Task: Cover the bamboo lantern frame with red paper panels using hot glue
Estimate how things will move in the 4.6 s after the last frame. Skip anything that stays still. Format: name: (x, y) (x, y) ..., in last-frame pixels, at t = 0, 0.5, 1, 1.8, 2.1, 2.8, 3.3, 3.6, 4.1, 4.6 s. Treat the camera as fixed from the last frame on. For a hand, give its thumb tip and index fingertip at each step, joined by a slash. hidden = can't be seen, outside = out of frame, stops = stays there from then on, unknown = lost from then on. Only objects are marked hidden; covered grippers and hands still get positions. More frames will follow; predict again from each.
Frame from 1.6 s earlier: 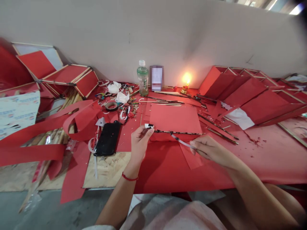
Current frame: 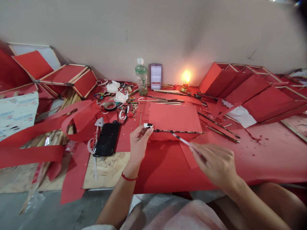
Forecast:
hot glue stick with scorched ends: (189, 145) (189, 135) (188, 142) (189, 143) (196, 150) (187, 147) (190, 139) (194, 133) (250, 141) (209, 140)
right hand: (194, 147)/(189, 147) (191, 132)/(197, 144) (193, 139)/(202, 153) (184, 141)/(182, 140) (185, 140)/(181, 140) (178, 139)/(177, 139) (178, 134)/(180, 136) (182, 129)/(187, 139) (230, 129)/(229, 130) (201, 138)/(196, 133)

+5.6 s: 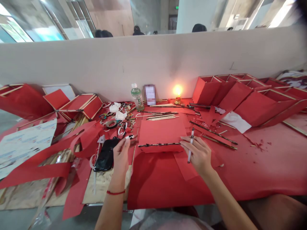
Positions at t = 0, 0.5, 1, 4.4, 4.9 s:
hot glue stick with scorched ends: (191, 146) (190, 144) (218, 136) hidden (184, 97)
small white and black tape roll: (130, 137) (168, 138) (168, 137) hidden hidden
left hand: (130, 139)/(132, 138) (168, 146)/(170, 141) (167, 140)/(169, 138) (172, 133)/(174, 137) (171, 132)/(174, 137)
right hand: (184, 143)/(180, 143) (184, 142)/(179, 141) (209, 130)/(204, 127) unknown

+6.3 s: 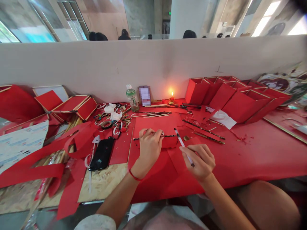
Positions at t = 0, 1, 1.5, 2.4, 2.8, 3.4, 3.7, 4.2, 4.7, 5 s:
hot glue stick with scorched ends: (184, 147) (181, 141) (184, 133) (183, 142) (182, 141) (184, 135) (185, 134) stops
right hand: (185, 148)/(178, 147) (178, 140)/(177, 141) (180, 130)/(184, 137) (180, 141)/(176, 140) (180, 139)/(177, 140) (182, 129)/(187, 143) (182, 128)/(189, 144) (183, 133)/(183, 135) (182, 129)/(186, 138) (184, 129)/(190, 142)

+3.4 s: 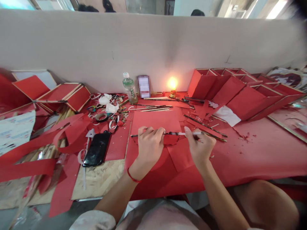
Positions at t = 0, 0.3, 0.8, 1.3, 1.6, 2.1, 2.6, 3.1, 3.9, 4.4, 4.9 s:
hot glue stick with scorched ends: (188, 134) (189, 133) (190, 133) (190, 131) (190, 133) (204, 141) (207, 143) (192, 133) (189, 123) (184, 123) (186, 119)
right hand: (187, 127)/(191, 142) (186, 126)/(193, 143) (187, 132)/(186, 133) (186, 127)/(189, 137) (189, 127)/(193, 140) (198, 134)/(204, 149) (201, 143)/(200, 138) (182, 136)/(184, 137) (181, 130)/(182, 130) (177, 130)/(180, 132) (181, 124)/(181, 126)

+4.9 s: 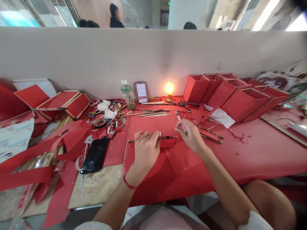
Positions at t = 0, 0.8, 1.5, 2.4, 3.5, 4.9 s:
hot glue stick with scorched ends: (181, 123) (214, 112) (180, 130) (180, 129) (186, 134) (188, 148)
small white and black tape roll: (159, 134) (158, 131) (160, 132) (160, 133) (172, 129) (172, 130)
left hand: (156, 138)/(160, 136) (157, 139)/(159, 132) (157, 137)/(162, 133) (157, 136)/(161, 135) (170, 137)/(174, 130) (172, 135)/(173, 131)
right hand: (177, 128)/(177, 129) (204, 117)/(206, 116) (179, 138)/(171, 128) (174, 138)/(174, 127) (180, 137)/(177, 136) (185, 144)/(182, 144)

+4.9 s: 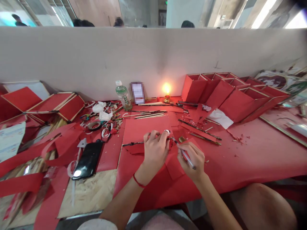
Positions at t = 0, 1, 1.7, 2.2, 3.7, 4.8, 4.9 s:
hot glue stick with scorched ends: (184, 153) (180, 124) (205, 121) (177, 95) (171, 95) stops
small white and black tape roll: (167, 133) (166, 133) (167, 134) (165, 136) (165, 138) stops
left hand: (167, 139)/(169, 135) (166, 139)/(168, 134) (166, 138)/(167, 136) (164, 142)/(166, 138) (164, 144)/(166, 140) stops
right hand: (180, 149)/(177, 149) (173, 125)/(178, 134) (196, 121)/(195, 123) (176, 88)/(176, 90) (171, 89)/(172, 89) (172, 90)/(173, 91) (172, 91)/(173, 92)

